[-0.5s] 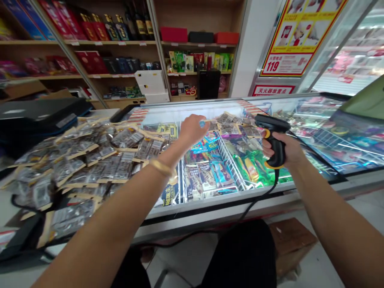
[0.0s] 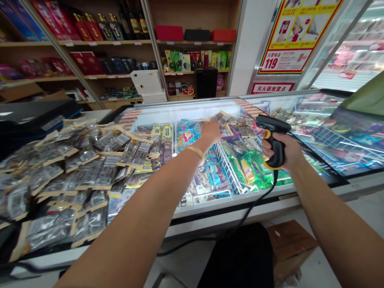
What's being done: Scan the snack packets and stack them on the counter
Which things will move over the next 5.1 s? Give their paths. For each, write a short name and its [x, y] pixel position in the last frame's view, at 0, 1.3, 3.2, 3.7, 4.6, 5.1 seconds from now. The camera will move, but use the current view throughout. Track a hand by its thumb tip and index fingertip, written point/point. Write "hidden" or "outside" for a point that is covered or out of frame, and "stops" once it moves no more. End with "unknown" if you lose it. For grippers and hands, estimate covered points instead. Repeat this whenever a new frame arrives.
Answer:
black and yellow barcode scanner: [275, 138] [197, 155] [156, 154] [166, 149] [239, 133] [234, 135]
clear snack packet with tan edges: [223, 121] [150, 141] [6, 167] hidden hidden hidden
left hand: [220, 135]/[218, 128] [154, 140]/[156, 136] [50, 146]/[60, 148] [40, 135]/[32, 127] [210, 130]/[210, 129] [202, 128]/[194, 126]
right hand: [269, 135]/[264, 137] [187, 157]/[191, 158] [144, 153]/[154, 154] [156, 148]/[163, 149] [233, 131]/[231, 132] [228, 134]/[227, 135]

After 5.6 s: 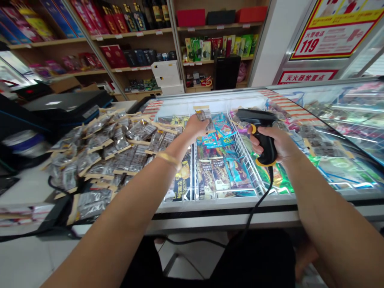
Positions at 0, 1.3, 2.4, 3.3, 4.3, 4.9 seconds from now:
black and yellow barcode scanner: [262, 133] [235, 147] [189, 137] [278, 127] [222, 146] [222, 148]
clear snack packet with tan edges: hidden hidden hidden [242, 116] [173, 128] [174, 129]
right hand: [254, 131]/[252, 133] [226, 145]/[223, 148] [180, 137]/[183, 138] [270, 124]/[267, 125] [210, 148]/[213, 149] [210, 149]/[213, 152]

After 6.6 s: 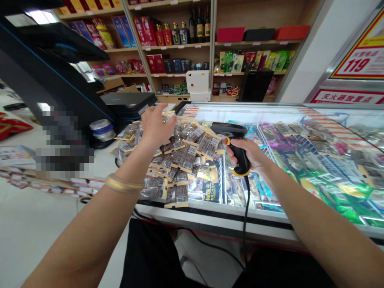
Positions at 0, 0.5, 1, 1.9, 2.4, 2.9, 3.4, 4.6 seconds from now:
black and yellow barcode scanner: [236, 144] [335, 146] [348, 149] [339, 152] [278, 151] [273, 161] [271, 160] [227, 145]
clear snack packet with tan edges: hidden [290, 128] [302, 132] [272, 131] [251, 132] [225, 135] [225, 135] [174, 123]
left hand: [174, 117]/[168, 106] [259, 127]/[254, 116] [288, 129]/[291, 128] [271, 137]/[265, 130] unknown
right hand: [228, 142]/[225, 144] [326, 143]/[317, 143] [342, 145]/[331, 146] [333, 150]/[327, 152] [271, 151]/[265, 152] [262, 160]/[259, 162] [259, 161]/[258, 162] [221, 142]/[220, 144]

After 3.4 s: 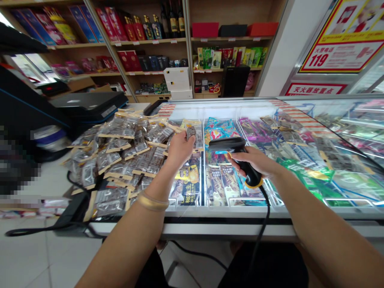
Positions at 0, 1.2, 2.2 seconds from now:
black and yellow barcode scanner: [240, 157] [195, 145] [213, 141]
clear snack packet with tan edges: [193, 134] [129, 126] hidden
left hand: [192, 137]/[195, 141] [146, 132]/[143, 120] [173, 128]/[171, 115]
right hand: [228, 159]/[229, 160] [186, 143]/[188, 145] [206, 137]/[205, 140]

